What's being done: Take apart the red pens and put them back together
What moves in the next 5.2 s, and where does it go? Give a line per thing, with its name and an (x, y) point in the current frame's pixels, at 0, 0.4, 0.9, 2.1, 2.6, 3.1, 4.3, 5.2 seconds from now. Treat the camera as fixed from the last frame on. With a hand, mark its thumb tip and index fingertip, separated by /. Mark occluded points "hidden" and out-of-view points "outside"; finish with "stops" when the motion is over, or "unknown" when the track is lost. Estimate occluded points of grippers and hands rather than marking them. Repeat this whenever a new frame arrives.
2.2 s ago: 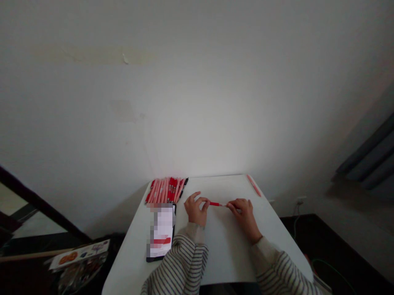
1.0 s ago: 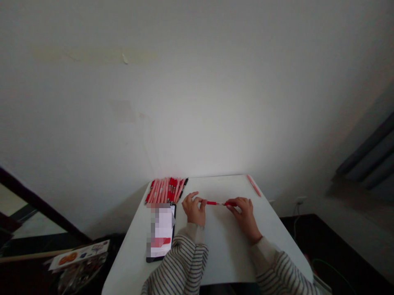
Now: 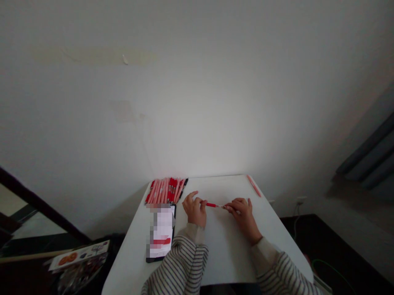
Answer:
red pen: (221, 206) (222, 206) (226, 201) (232, 202) (233, 202) (233, 202) (234, 188) (247, 195)
left hand: (204, 200)/(203, 204) (205, 200)/(204, 203) (210, 203)/(209, 204) (218, 218)/(215, 205) stops
right hand: (226, 207)/(225, 207) (227, 207)/(226, 205) (233, 200)/(232, 198) (246, 193)/(243, 198) (246, 192)/(243, 198) (245, 192)/(243, 198) (243, 189)/(241, 187) (241, 185)/(242, 183)

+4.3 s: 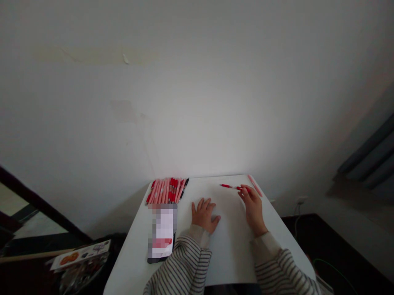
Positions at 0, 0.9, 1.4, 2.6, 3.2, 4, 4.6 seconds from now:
red pen: (235, 188) (248, 195) (244, 195) (248, 190) (252, 182) (255, 182) (255, 182)
left hand: (219, 217)/(215, 205) (219, 216)/(216, 205) (220, 212)/(219, 203) (242, 190)/(244, 182) (248, 186)/(248, 180) stops
right hand: (245, 189)/(242, 187) (242, 184)/(243, 183) (237, 190)/(239, 187) (255, 200)/(253, 201) (257, 193)/(256, 193) (261, 193)/(259, 194) (262, 193)/(260, 193)

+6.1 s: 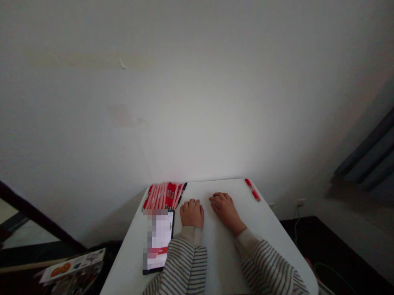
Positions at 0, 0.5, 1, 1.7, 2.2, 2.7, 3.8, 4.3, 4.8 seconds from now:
black pen: (180, 196) (180, 196) (182, 193) (186, 194) (192, 198) (210, 202) stops
black pen cap: (185, 186) (185, 186) (185, 186) (190, 186) (198, 188) (222, 201) stops
left hand: (200, 207)/(199, 202) (192, 203)/(186, 196) (192, 201)/(184, 194) (193, 202)/(187, 195) (190, 204)/(190, 202) (202, 203)/(204, 202) (204, 204)/(205, 204) (204, 203)/(205, 205) (204, 204)/(204, 202)
right hand: (213, 204)/(209, 199) (214, 204)/(210, 200) (215, 205)/(211, 200) (215, 204)/(211, 200) (216, 203)/(212, 201) (221, 201)/(219, 193) (224, 200)/(221, 199) stops

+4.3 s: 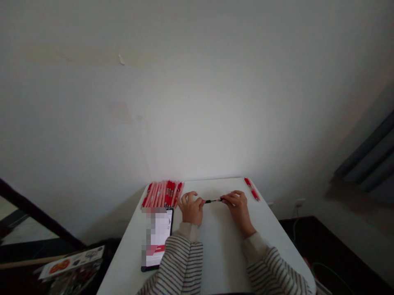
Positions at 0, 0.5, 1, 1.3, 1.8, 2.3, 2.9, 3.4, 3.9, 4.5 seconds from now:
left hand: (203, 201)/(204, 204) (203, 203)/(203, 201) (201, 200)/(202, 202) (204, 203)/(203, 199) (202, 199)/(202, 202) (205, 203)/(204, 201) (210, 206)/(206, 197) (206, 202)/(206, 204) (210, 206)/(208, 199) (205, 201)/(205, 204)

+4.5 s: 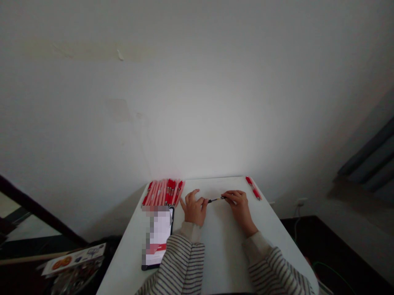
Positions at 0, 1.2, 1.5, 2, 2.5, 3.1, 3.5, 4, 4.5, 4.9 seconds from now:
black pen: (211, 201) (203, 198) (196, 200) stops
left hand: (206, 200)/(206, 203) (201, 198)/(201, 199) (198, 198)/(197, 200) (196, 203)/(194, 203) (199, 202)/(196, 200) (208, 207)/(209, 203) (208, 207)/(209, 205) (208, 208)/(209, 205) (206, 207)/(206, 205) (208, 208)/(206, 203)
right hand: (226, 196)/(222, 195) (233, 194)/(228, 191) (232, 194)/(227, 191) (230, 195)/(226, 193) (228, 196)/(224, 193) (222, 203)/(218, 199) (222, 202)/(221, 198) (222, 201)/(220, 198) (228, 196)/(225, 195) (226, 198)/(224, 197)

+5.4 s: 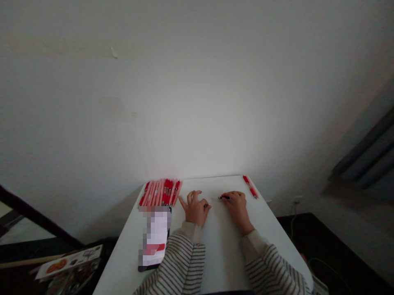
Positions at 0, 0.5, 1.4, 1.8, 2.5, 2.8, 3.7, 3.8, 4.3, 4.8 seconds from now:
black pen cap: (225, 197) (225, 198) (222, 200) (221, 198) (217, 198) stops
left hand: (210, 208)/(209, 207) (210, 206)/(207, 205) (206, 204)/(204, 203) (204, 204)/(202, 203) (205, 206)/(203, 205) (207, 205)/(205, 204) (204, 204)/(204, 201) (199, 203)/(199, 199) (196, 203)/(193, 202) (200, 202)/(198, 201)
right hand: (224, 197)/(222, 196) (227, 198)/(223, 197) (226, 200)/(221, 198) (225, 201)/(221, 199) (220, 203)/(215, 199) (219, 204)/(215, 199) (221, 203)/(216, 198) (222, 202)/(218, 196) (224, 201)/(220, 195) (224, 199)/(221, 193)

